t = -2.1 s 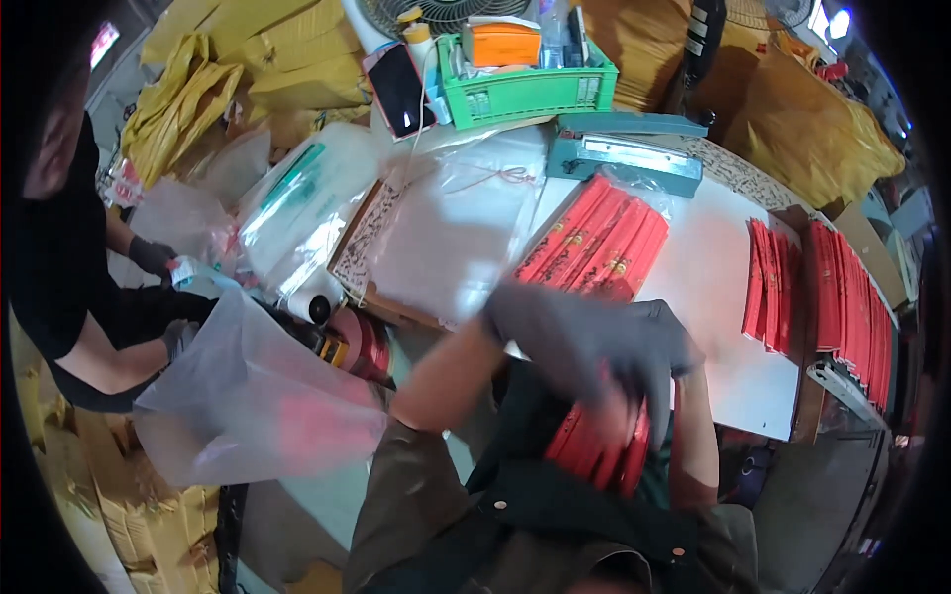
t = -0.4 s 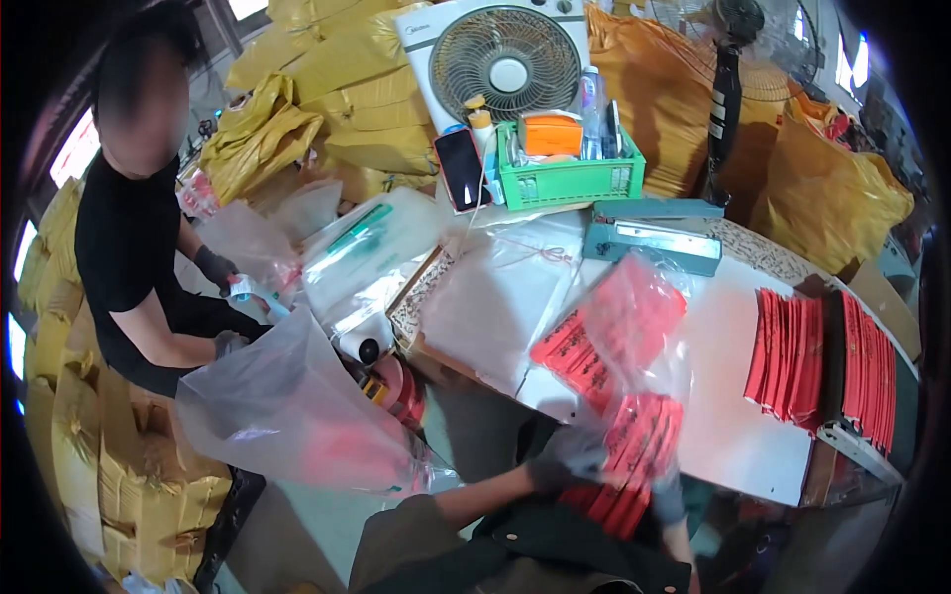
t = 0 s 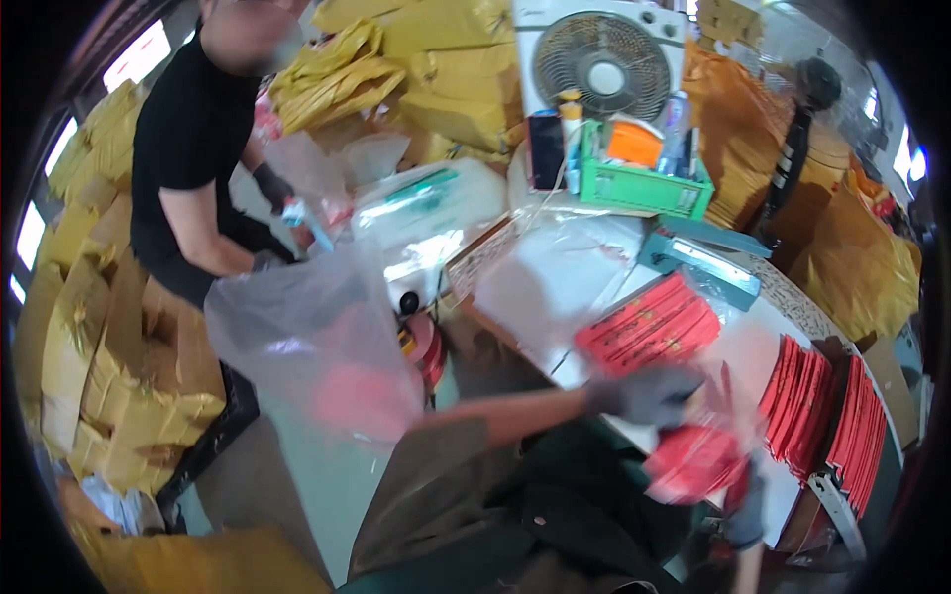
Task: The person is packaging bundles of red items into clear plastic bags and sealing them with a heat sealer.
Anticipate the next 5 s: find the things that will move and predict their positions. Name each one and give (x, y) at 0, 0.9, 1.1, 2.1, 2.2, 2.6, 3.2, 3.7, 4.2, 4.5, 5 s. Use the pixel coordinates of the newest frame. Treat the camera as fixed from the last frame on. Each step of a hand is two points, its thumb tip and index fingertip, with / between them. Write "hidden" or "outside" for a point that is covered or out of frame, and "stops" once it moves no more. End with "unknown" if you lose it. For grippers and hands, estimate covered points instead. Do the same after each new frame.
teal heat sealer: (704, 264) (704, 264) (720, 250) (700, 259) (707, 262) stops
large translucent plastic sack: (316, 342) (316, 342) (316, 342) (316, 342) (316, 342) (316, 342) (340, 361) (329, 343) (340, 345) stops
bagged pack of red items: (648, 327) (648, 327) (648, 327) (648, 327) (648, 327) (604, 398) (278, 230) (334, 363) hidden hidden hidden
bundle of red paper sleeves: (698, 460) (693, 365) (694, 368) (683, 329) (669, 335) (627, 386) (287, 210) (349, 363) hidden hidden hidden
clear plastic bag: (706, 438) (702, 347) (702, 353) (684, 321) (671, 327) (629, 374) (287, 203) (349, 358) hidden hidden hidden
bundle of red paper sleeves: (798, 401) (798, 401) (798, 401) (798, 401) (798, 401) (798, 401) (798, 401) (798, 401) (808, 409) (782, 411) (736, 370)
left hand: (691, 420)/(678, 411) (701, 383)/(714, 347) (707, 344)/(705, 339) (694, 294)/(678, 298) (675, 299)/(656, 287) (640, 335)/(633, 330) (234, 319)/(232, 296) (240, 288)/(237, 257) (561, 307)/(581, 267) (704, 334)/(708, 342) (749, 353)/(748, 353)
right hand: (726, 485)/(735, 464) (756, 302)/(766, 291) (772, 258)/(784, 262) (757, 273)/(776, 256) (733, 308)/(762, 286) (662, 382)/(651, 380) (310, 189)/(305, 183) (364, 332)/(350, 325) (777, 365)/(801, 354) (814, 395)/(812, 421) (754, 365)/(773, 361)

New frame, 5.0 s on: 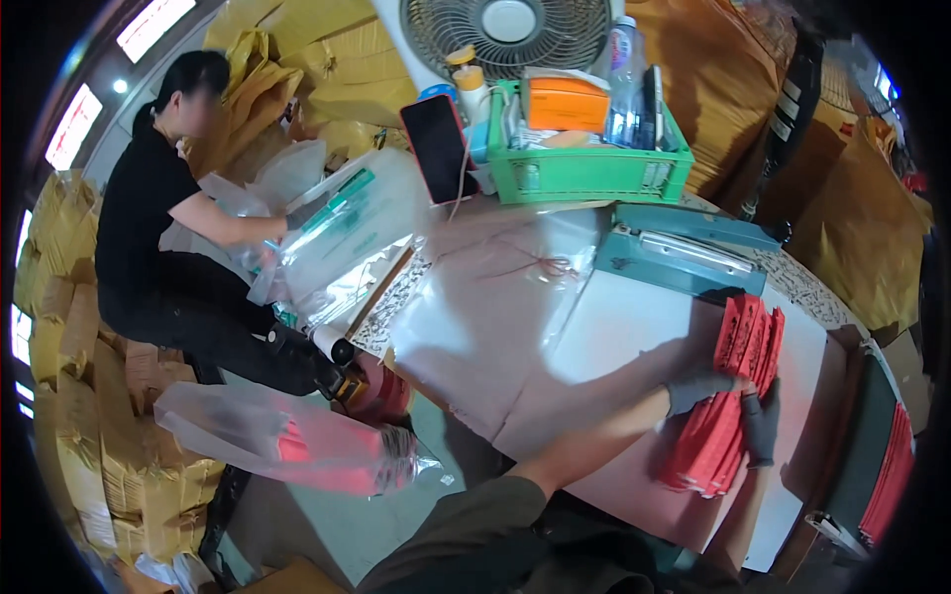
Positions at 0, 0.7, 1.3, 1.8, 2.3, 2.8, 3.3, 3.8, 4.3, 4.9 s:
bundle of red paper sleeves: (725, 394) (580, 497) (666, 453) (599, 525) (582, 533) (581, 530) (582, 531) (602, 490) (676, 553) (659, 420)
clear plastic bag: hidden hidden hidden hidden hidden (488, 330) (519, 361) (607, 457) (672, 523) (669, 397)
left hand: (741, 383)/(741, 373) (581, 502)/(597, 485) (625, 514)/(660, 392) (640, 526)/(656, 469) (562, 447)/(569, 419) (444, 297)/(455, 315) (551, 385)/(554, 390) (540, 541)/(526, 532) (740, 527)/(734, 486) (689, 390)/(696, 358)
right hand: (748, 382)/(773, 366) (594, 522)/(622, 475) (647, 502)/(722, 403) (670, 520)/(696, 462) (607, 469)/(599, 462) (610, 465)/(600, 454) (610, 467)/(606, 455) (615, 554)/(607, 534) (826, 522)/(841, 505) (741, 270)/(754, 256)

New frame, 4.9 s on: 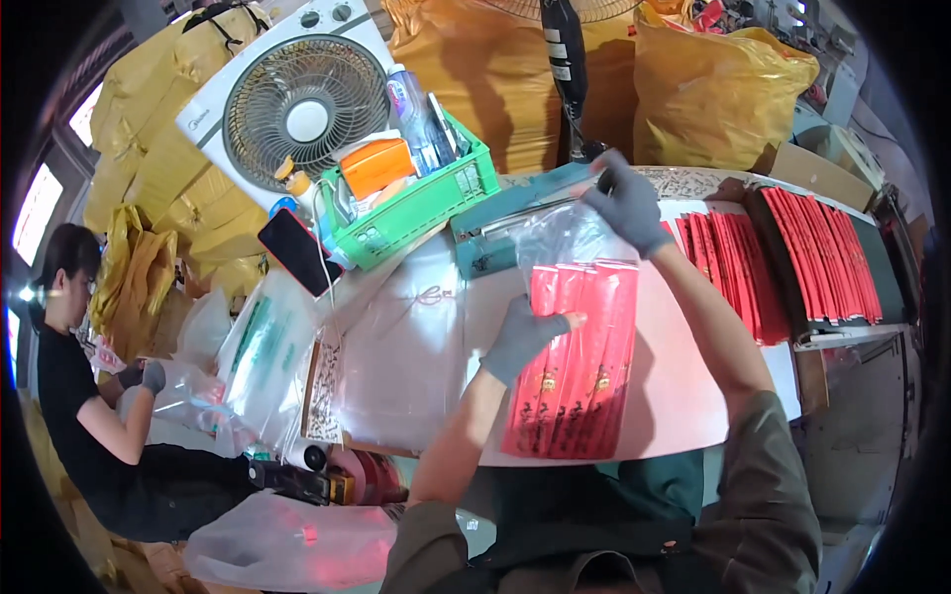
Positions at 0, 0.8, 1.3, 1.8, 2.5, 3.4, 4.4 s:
bundle of red paper sleeves: (574, 361) (553, 311) (533, 354) (508, 353) stops
clear plastic bag: (574, 339) (548, 301) (530, 342) (513, 336) stops
bundle of red paper sleeves: (736, 275) (736, 275) (748, 271) (693, 284) (632, 444) (694, 392) (592, 473)
left hand: (580, 321)/(575, 295) (520, 271)/(521, 262) (530, 308)/(522, 278) (670, 267)/(642, 233) (628, 456)/(618, 414) (697, 450)/(661, 347) outside/(239, 576)
right hand: (567, 205)/(579, 187) (568, 177)/(579, 178) (811, 224)/(833, 221) (718, 239)/(744, 230) (663, 454)/(670, 405) (716, 421)/(735, 333) (595, 408)/(594, 411)

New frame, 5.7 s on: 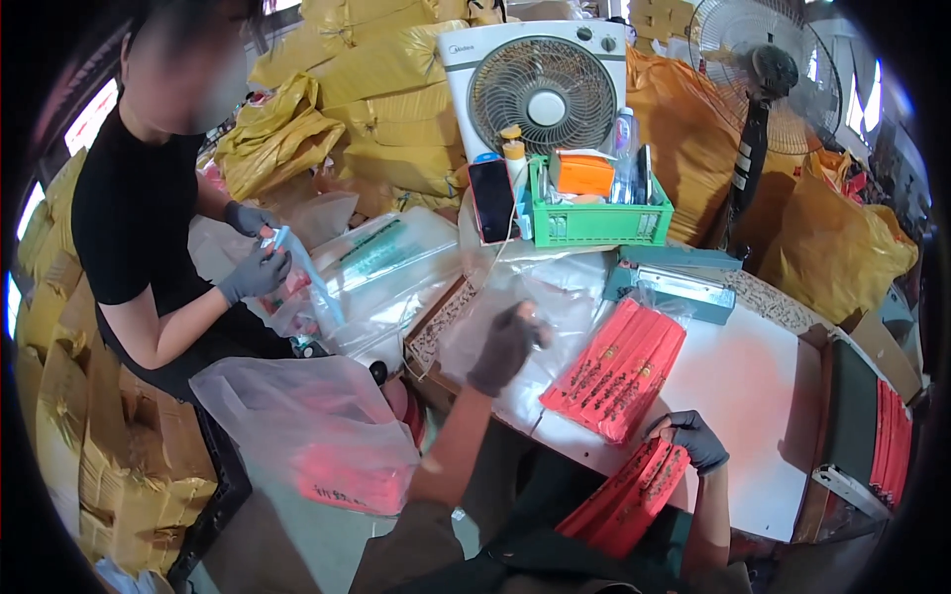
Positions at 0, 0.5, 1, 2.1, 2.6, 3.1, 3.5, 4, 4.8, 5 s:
teal heat sealer: (673, 285) (673, 285) (673, 285) (673, 285) (673, 285) (647, 271) (659, 281) (670, 282) stops
bundle of red paper sleeves: (615, 370) (615, 370) (615, 370) (615, 370) (615, 370) (615, 370) (615, 370) (615, 370) (522, 393) (380, 310)
clear plastic bag: (620, 359) (620, 359) (620, 359) (620, 359) (620, 359) (620, 359) (620, 359) (620, 359) (523, 381) (389, 297)
bundle of red paper sleeves: (629, 495) (613, 497) (622, 508) (759, 409) (697, 398) (656, 356) (666, 351) (638, 372) (526, 381) (374, 305)
clear plastic bag: (513, 327) (576, 341) (597, 373) (757, 413) (704, 379) (655, 347) (666, 342) (641, 363) (525, 370) (372, 293)
left hand: (525, 303)/(535, 322) (625, 402)/(623, 404) (634, 394)/(628, 395) (752, 363)/(748, 353) (713, 384)/(711, 365) (647, 324)/(650, 328) (667, 317)/(669, 310) (639, 332)/(616, 310) (238, 363)/(219, 359) (218, 389)/(215, 416)
right hand: (661, 434)/(652, 437) (630, 425)/(625, 418) (652, 443)/(644, 427) (826, 404)/(837, 398) (731, 294)/(744, 272) (703, 256)/(704, 251) (726, 265)/(731, 267) (682, 355)/(700, 335) (601, 354)/(564, 343) (426, 253)/(398, 262)

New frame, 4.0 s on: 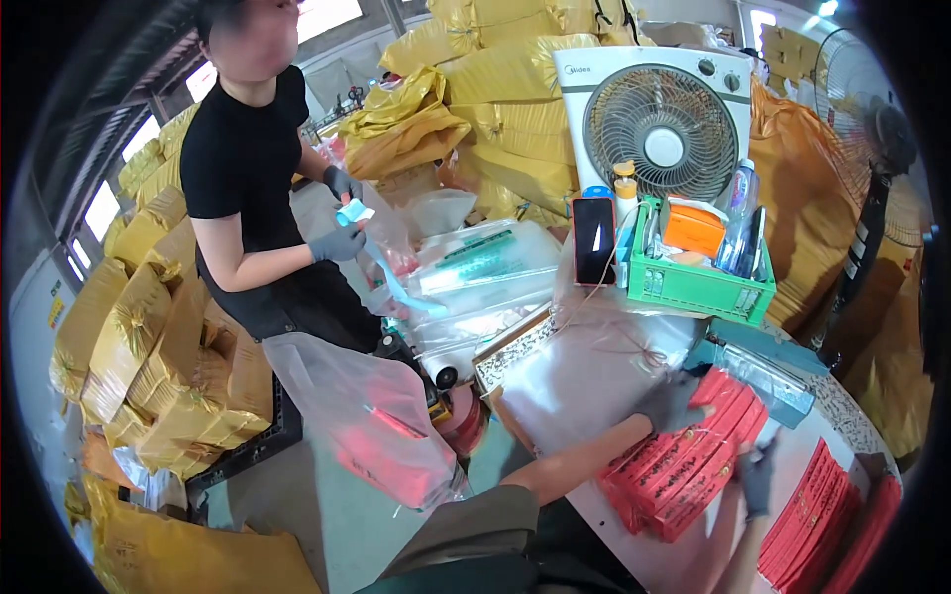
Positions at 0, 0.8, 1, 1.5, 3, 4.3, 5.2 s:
large translucent plastic sack: (369, 423) (375, 418) (364, 407) (369, 425) (372, 403) stops
bundle of red paper sleeves: (632, 493) (576, 440) (463, 328) (316, 362) hidden hidden hidden
clear plastic bag: (632, 490) (578, 428) (465, 317) (313, 353) hidden hidden hidden
bundle of red paper sleeves: (694, 453) (575, 433) (445, 324) (300, 355) hidden hidden hidden
clear plastic bag: (700, 444) (577, 421) (445, 313) (296, 346) hidden hidden hidden
bundle of red paper sleeves: (820, 527) (820, 527) (820, 527) (820, 527) (828, 535) (695, 562) (620, 589)
left hand: (707, 414)/(695, 382) (313, 338)/(297, 329) (293, 350)/(284, 371) (280, 381)/(280, 350) (680, 496)/(711, 471) outside/(689, 558) (666, 562)/(686, 541)
right hand: (742, 449)/(769, 431) (651, 431)/(624, 406) (497, 293)/(476, 291) (316, 382)/(324, 350) unknown

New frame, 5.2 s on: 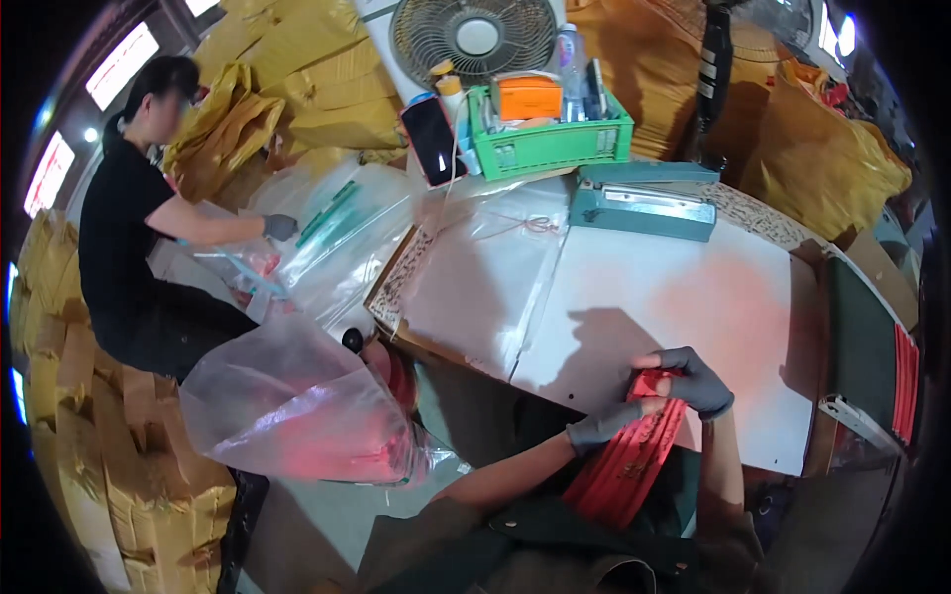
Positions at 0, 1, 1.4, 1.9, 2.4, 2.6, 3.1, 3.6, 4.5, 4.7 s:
bundle of red paper sleeves: (630, 450) (564, 441) (555, 445) (583, 445) (617, 447) (606, 455) (641, 455) (609, 458) (615, 458) (628, 438)
clear plastic bag: hidden (443, 293) (443, 293) (485, 279) (495, 285) (522, 270) (580, 345) (589, 354) (600, 344) (631, 382)
left hand: (655, 406)/(661, 380) (488, 310)/(463, 283) (314, 403)/(295, 403) (463, 288)/(454, 281) (545, 289)/(545, 304) (669, 220)/(669, 230) (598, 282)/(592, 288) (618, 406)/(613, 398) (644, 400)/(637, 392) (606, 450)/(586, 440)
right hand: (654, 381)/(638, 362) (598, 361)/(595, 365) (595, 357)/(591, 361) (601, 367)/(594, 369) (616, 369)/(606, 368) (622, 374)/(611, 372) (642, 374)/(631, 365) (633, 368)/(627, 339) (664, 367)/(655, 326) (650, 438)/(644, 409)

